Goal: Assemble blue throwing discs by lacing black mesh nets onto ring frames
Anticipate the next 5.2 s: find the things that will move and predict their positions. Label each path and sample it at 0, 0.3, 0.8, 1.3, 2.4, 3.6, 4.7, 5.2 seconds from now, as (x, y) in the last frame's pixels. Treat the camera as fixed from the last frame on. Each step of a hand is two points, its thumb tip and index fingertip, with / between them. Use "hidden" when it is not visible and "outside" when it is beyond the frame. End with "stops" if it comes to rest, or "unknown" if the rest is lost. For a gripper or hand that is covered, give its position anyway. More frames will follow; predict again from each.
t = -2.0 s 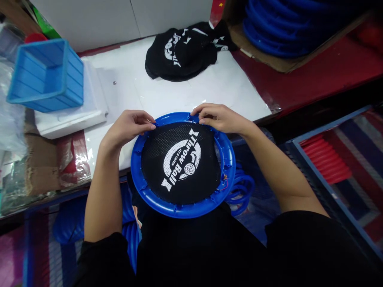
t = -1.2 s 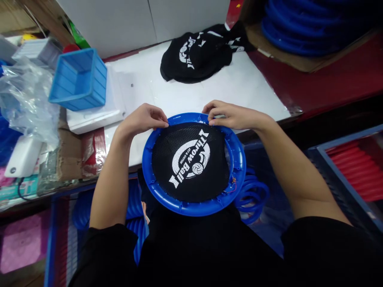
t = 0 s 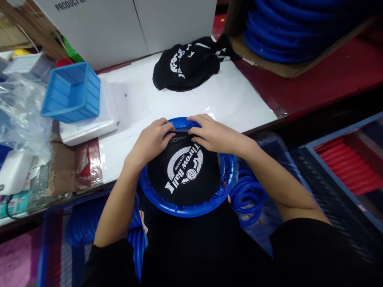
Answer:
blue ring frame with black mesh net: (187, 167) (189, 172) (191, 174) (191, 174) (189, 172) (187, 168) (190, 173) (189, 172)
left hand: (173, 134)/(176, 134) (171, 135)/(173, 137) (172, 144)/(173, 142) (167, 135)/(167, 137) (167, 134)/(168, 129) (186, 136)/(184, 132) (172, 131)/(174, 132) (172, 130)/(174, 129)
right hand: (192, 139)/(188, 140) (192, 141)/(191, 140) (194, 137)/(199, 136) (196, 130)/(199, 133) (193, 127)/(194, 129) (192, 124)/(190, 128) (183, 131)/(186, 130) (181, 129)/(184, 127)

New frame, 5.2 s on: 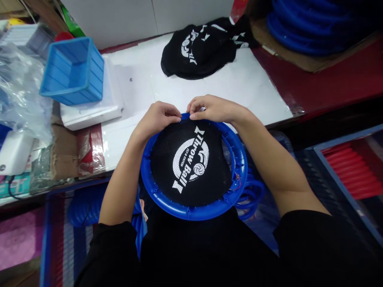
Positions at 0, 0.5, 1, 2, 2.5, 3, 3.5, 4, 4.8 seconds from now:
blue ring frame with black mesh net: (194, 166) (192, 165) (192, 165) (193, 167) (181, 152) (181, 158) (188, 170) (188, 177) (188, 174)
left hand: (180, 120)/(182, 120) (176, 121)/(182, 122) (170, 126)/(174, 127) (153, 160)/(152, 148) (147, 155)/(146, 145) (175, 168)/(190, 150) (171, 139)/(175, 138) (168, 140)/(172, 141) (169, 142)/(173, 141)
right hand: (189, 119)/(192, 118) (190, 117)/(192, 118) (192, 115)/(188, 118) (184, 124)/(179, 128) (205, 122)/(202, 123) (212, 146)/(206, 149) (195, 144)/(196, 145) (199, 137)/(200, 139) (196, 138)/(193, 135)

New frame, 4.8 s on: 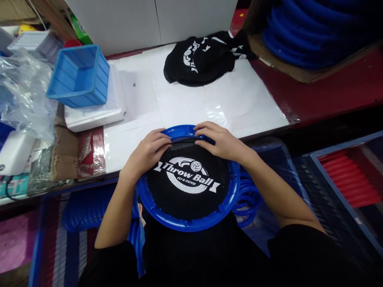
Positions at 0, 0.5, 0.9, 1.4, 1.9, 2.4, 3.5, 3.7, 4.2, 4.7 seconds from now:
blue ring frame with black mesh net: (188, 178) (186, 170) (185, 173) (188, 173) stops
left hand: (170, 146)/(173, 145) (168, 146)/(167, 146) (164, 142)/(166, 143) (164, 134)/(165, 132) (163, 132)/(163, 125) (175, 130)/(179, 128) (173, 130)/(172, 132) (173, 131)/(171, 133) (178, 132)/(174, 136) (179, 134)/(179, 136)
right hand: (196, 142)/(193, 140) (197, 145)/(198, 143) (197, 140)/(197, 141) (193, 129)/(195, 133) (191, 125)/(193, 127) (190, 123)/(191, 126) (187, 123)/(189, 127) (187, 123)/(190, 128) (200, 126)/(201, 127) (202, 132)/(199, 136)

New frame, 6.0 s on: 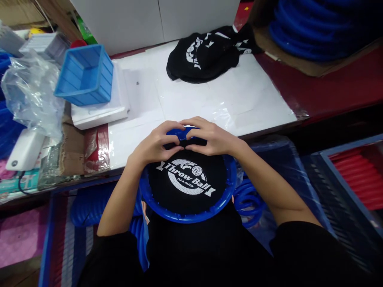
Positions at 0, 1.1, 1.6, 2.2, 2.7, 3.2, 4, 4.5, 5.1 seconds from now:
left hand: (182, 146)/(180, 148) (180, 138)/(181, 140) (179, 134)/(179, 137) (179, 134)/(179, 137) (180, 135)/(177, 138) (179, 132)/(176, 135) (178, 133)/(176, 134) (174, 132)/(178, 132) (170, 138)/(174, 138)
right hand: (189, 146)/(188, 144) (190, 136)/(192, 138) (190, 133)/(193, 135) (192, 134)/(195, 134) (192, 134)/(195, 134) (192, 133)/(195, 133) (192, 133)/(193, 132) (189, 139)/(185, 137) (187, 139)/(179, 137)

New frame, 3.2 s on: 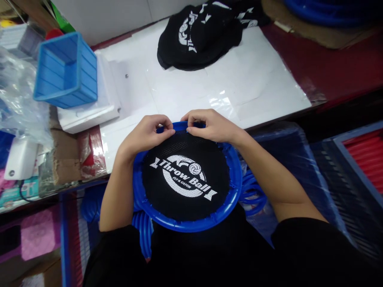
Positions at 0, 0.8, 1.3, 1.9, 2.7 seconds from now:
left hand: (174, 131)/(171, 134) (173, 132)/(171, 133) (169, 131)/(174, 131) (164, 139)/(169, 138) (168, 140)/(174, 135)
right hand: (188, 131)/(192, 131) (189, 131)/(189, 130) (185, 138)/(181, 136) (183, 138)/(175, 136) (181, 136)/(174, 136)

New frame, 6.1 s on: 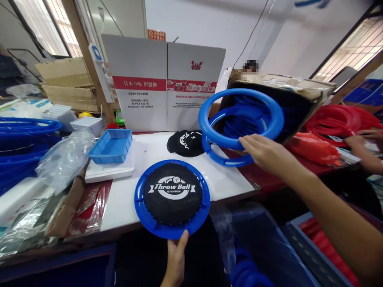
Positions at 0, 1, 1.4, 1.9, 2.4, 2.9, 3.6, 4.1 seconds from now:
blue ring frame with black mesh net: (172, 199) (170, 199) (173, 194) (178, 197) (182, 202) (185, 201) (181, 203) (175, 213)
blue cover ring with strap: (241, 119) (209, 161) (176, 177) (178, 184) (183, 195) (186, 196) (182, 198) (177, 208)
bare blue ring frame: (229, 147) (209, 166) stops
left hand: (184, 230)/(179, 222) (163, 233)/(159, 221) (175, 212)/(169, 198) (204, 212)/(175, 186) (202, 219)/(171, 191) (203, 220)/(175, 195) (202, 225)/(175, 197) (182, 253)/(168, 237)
right hand: (247, 149)/(237, 142) (223, 193)/(223, 178) (204, 201)/(192, 183) (210, 205)/(204, 185) (221, 217)/(214, 199) (228, 221)/(220, 200) (225, 228)/(214, 206) (210, 248)/(195, 231)

